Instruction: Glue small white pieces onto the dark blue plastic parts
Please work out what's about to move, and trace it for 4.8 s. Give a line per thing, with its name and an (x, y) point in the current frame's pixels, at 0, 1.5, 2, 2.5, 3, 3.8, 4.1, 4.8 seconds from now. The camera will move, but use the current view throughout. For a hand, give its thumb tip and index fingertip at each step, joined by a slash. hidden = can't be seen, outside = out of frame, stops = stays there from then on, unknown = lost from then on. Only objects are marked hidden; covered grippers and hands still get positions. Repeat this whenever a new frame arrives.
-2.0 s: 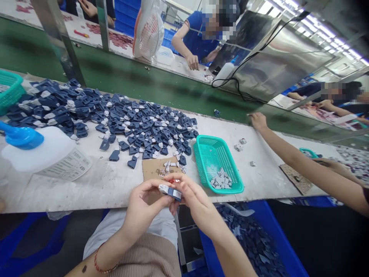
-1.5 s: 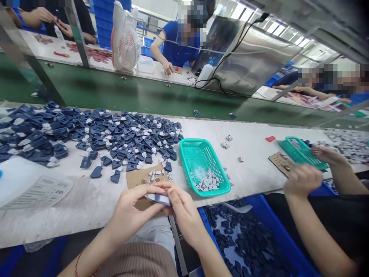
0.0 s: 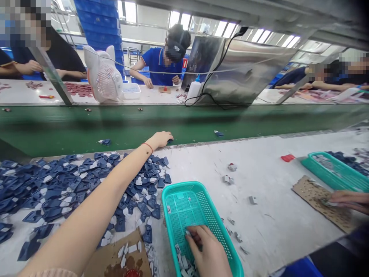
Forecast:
dark blue plastic part with white tip: (170, 141) outside outside outside outside outside (125, 236) (128, 137)
left hand: (174, 142)/(175, 138) outside outside outside outside outside outside/(104, 262) (122, 140)/(124, 139)
right hand: (190, 232)/(185, 232) outside outside outside outside outside (181, 258)/(179, 245) (181, 234)/(182, 237)

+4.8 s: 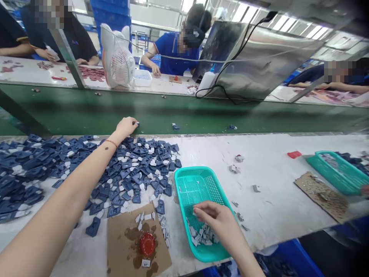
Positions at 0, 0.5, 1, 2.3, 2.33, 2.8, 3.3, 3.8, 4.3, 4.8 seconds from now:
dark blue plastic part with white tip: (137, 125) (48, 135) stops
dark blue plastic part with white tip: (175, 126) (171, 128) (149, 125) (101, 270) (101, 271) outside outside outside outside (110, 245)
small white piece: hidden (193, 209) (183, 213) (137, 251) (136, 253) (116, 273) outside outside outside (121, 230)
left hand: (137, 125)/(138, 124) (168, 130)/(174, 126) (159, 128)/(155, 127) (116, 266)/(123, 259) (117, 266)/(124, 261) (120, 276)/(128, 268) outside/(126, 273) outside outside (121, 236)/(124, 226)
right hand: (194, 208)/(194, 211) (198, 210)/(191, 205) (185, 217)/(183, 217) (136, 255)/(137, 256) (135, 257)/(136, 257) (120, 275)/(117, 276) outside/(117, 270) (113, 270)/(109, 248) (142, 259)/(122, 234) (196, 225)/(190, 220)

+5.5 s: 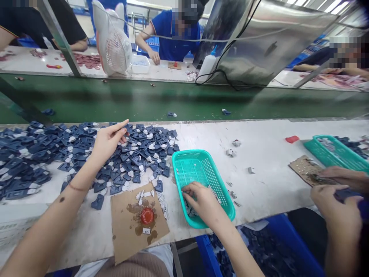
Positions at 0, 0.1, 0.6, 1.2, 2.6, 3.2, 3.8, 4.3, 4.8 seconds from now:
dark blue plastic part with white tip: (126, 129) (129, 117) (125, 110) stops
dark blue plastic part with white tip: (172, 115) (172, 115) (172, 115) (160, 105) (112, 231) (126, 228) (128, 231) (129, 234) (135, 233)
small white piece: hidden hidden hidden (194, 186) (140, 216) (137, 226) (122, 240) (117, 249) (127, 246)
left hand: (127, 128)/(128, 120) (128, 118)/(130, 113) (151, 111)/(151, 106) (160, 106)/(159, 106) (111, 236)/(110, 228) (124, 236)/(125, 227) (123, 242)/(122, 232) (119, 247)/(118, 238) (120, 251)/(118, 245)
right hand: (186, 193)/(182, 193) (187, 194)/(183, 194) (196, 182)/(191, 184) (196, 186)/(191, 183) (143, 216)/(142, 222) (135, 229)/(139, 224) (123, 242)/(120, 239) (119, 252)/(116, 247) (110, 244)/(107, 228)

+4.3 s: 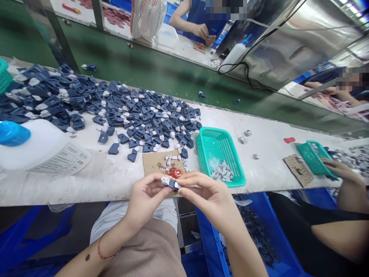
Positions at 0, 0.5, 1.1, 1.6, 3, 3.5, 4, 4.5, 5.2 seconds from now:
dark blue plastic part with white tip: (171, 183) (171, 185) (174, 185) (148, 98) (121, 81) stops
dark blue plastic part with white tip: (202, 95) (202, 95) (202, 95) (202, 95) (192, 71) (200, 119) (164, 172) (163, 179) (174, 183)
small white piece: (178, 185) (184, 185) (192, 184) hidden hidden hidden hidden hidden hidden
small white piece: hidden hidden hidden hidden (216, 157) (216, 156) (179, 172) (179, 173) (182, 179)
left hand: (174, 187)/(172, 180) (178, 188)/(175, 184) (187, 185)/(195, 178) (167, 93)/(165, 91) (181, 82)/(177, 79) (188, 123)/(187, 120) (169, 175)/(164, 168) (169, 184)/(167, 175) (179, 188)/(181, 179)
right hand: (180, 187)/(177, 184) (179, 178)/(163, 171) (202, 169)/(179, 167) (223, 171)/(218, 173) (220, 160)/(215, 159) (218, 158)/(215, 159) (184, 173)/(181, 175) (183, 172)/(181, 178) (184, 180)/(181, 178)

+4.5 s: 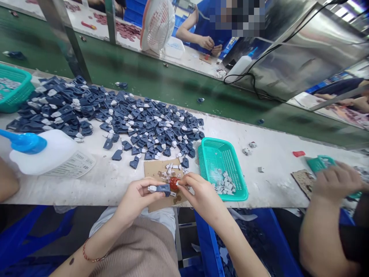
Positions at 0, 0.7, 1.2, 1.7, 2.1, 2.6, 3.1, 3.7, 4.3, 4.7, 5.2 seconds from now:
dark blue plastic part with white tip: (160, 189) (171, 192) (169, 196) (167, 195) (174, 178) (150, 93) (128, 86) stops
dark blue plastic part with white tip: (201, 100) (201, 100) (201, 100) (201, 100) (201, 100) (201, 100) (172, 86) (186, 84) (158, 180) (159, 190) (161, 190)
small white piece: (178, 183) (179, 190) (175, 198) (174, 196) (190, 178) hidden hidden hidden hidden hidden hidden
small white piece: hidden hidden hidden hidden hidden hidden (222, 170) (219, 173) (207, 174) (179, 182) (178, 180)
left hand: (166, 194)/(165, 185) (176, 198)/(179, 190) (175, 203)/(180, 196) (179, 199)/(184, 193) (189, 181)/(199, 175) (164, 90)/(162, 89) (171, 91)/(169, 87) (188, 93)/(182, 85) (163, 180)/(155, 177) (160, 193)/(154, 188) (164, 194)/(161, 188)
right hand: (181, 182)/(179, 188) (180, 192)/(178, 189) (178, 200)/(175, 199) (177, 187)/(166, 179) (211, 174)/(192, 169) (224, 172)/(218, 170) (225, 170)/(221, 172) (223, 174)/(219, 177) (208, 174)/(207, 175) (182, 183)/(180, 187) (182, 182)/(181, 187)

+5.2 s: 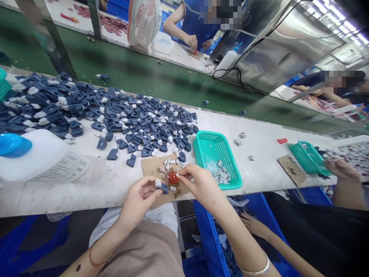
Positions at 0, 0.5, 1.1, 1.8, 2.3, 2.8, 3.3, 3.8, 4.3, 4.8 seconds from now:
dark blue plastic part with white tip: (162, 186) (167, 184) (169, 187) (169, 189) (165, 188) (153, 122) (137, 103) (125, 88) stops
dark blue plastic part with white tip: (206, 102) (206, 102) (206, 102) (206, 102) (206, 102) (206, 102) (206, 102) (222, 75) (225, 97) (160, 172)
small white piece: (178, 175) (184, 178) (175, 192) hidden hidden hidden hidden hidden hidden hidden
small white piece: hidden hidden hidden hidden hidden hidden hidden (215, 162) (210, 165) (190, 174)
left hand: (165, 190)/(162, 184) (170, 190)/(166, 184) (173, 196)/(169, 189) (176, 198)/(171, 195) (184, 190)/(186, 187) (179, 118)/(178, 115) (162, 89)/(160, 86) (172, 97)/(171, 94) (186, 107)/(181, 109) (159, 171)/(157, 165)
right hand: (181, 177)/(181, 182) (183, 178)/(183, 178) (175, 195)/(176, 193) (177, 185)/(160, 181) (187, 179)/(173, 168) (222, 169)/(216, 166) (220, 160)/(212, 159) (221, 163)/(211, 159) (213, 165)/(207, 167) (195, 175)/(192, 177)

